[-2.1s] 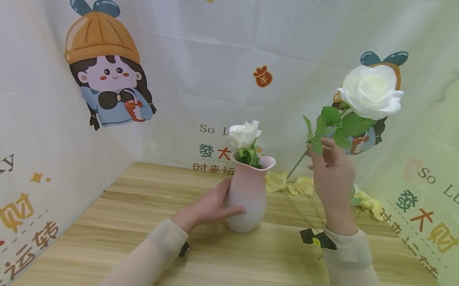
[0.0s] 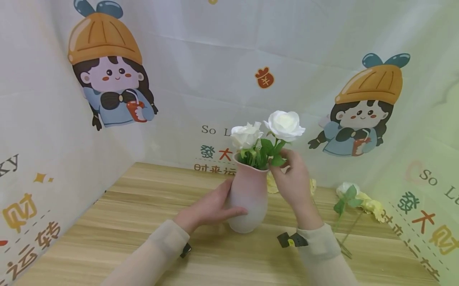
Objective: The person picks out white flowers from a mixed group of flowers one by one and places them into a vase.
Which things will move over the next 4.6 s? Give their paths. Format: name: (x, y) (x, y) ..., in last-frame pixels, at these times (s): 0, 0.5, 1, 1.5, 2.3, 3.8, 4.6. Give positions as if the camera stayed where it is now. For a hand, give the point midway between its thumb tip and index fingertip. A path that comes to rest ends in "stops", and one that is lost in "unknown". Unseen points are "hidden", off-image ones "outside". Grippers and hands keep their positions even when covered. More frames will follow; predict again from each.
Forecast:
white rose with leafy stem: (284, 128) (284, 124) (274, 129) (265, 128) (256, 131) stops
right hand: (264, 155) (268, 155) (270, 152) (256, 154) (257, 158) (301, 175) (328, 203)

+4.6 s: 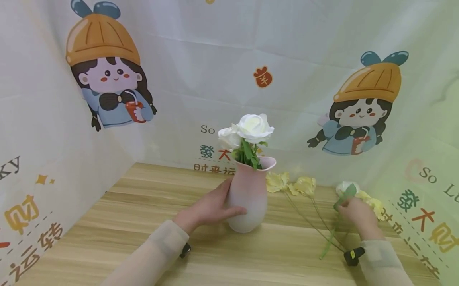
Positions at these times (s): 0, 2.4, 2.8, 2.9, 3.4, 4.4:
white rose with leafy stem: (347, 191) hidden (340, 173) (340, 170) (334, 150) (325, 126)

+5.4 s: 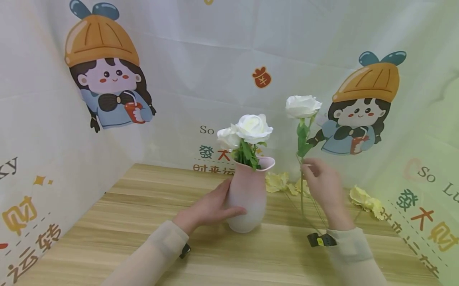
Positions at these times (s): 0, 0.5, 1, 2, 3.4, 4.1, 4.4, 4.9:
white rose with leafy stem: (303, 110) (291, 105) (280, 98) hidden (374, 93) (303, 93) (288, 115) (286, 131)
right hand: (292, 162) (283, 159) (279, 156) unknown

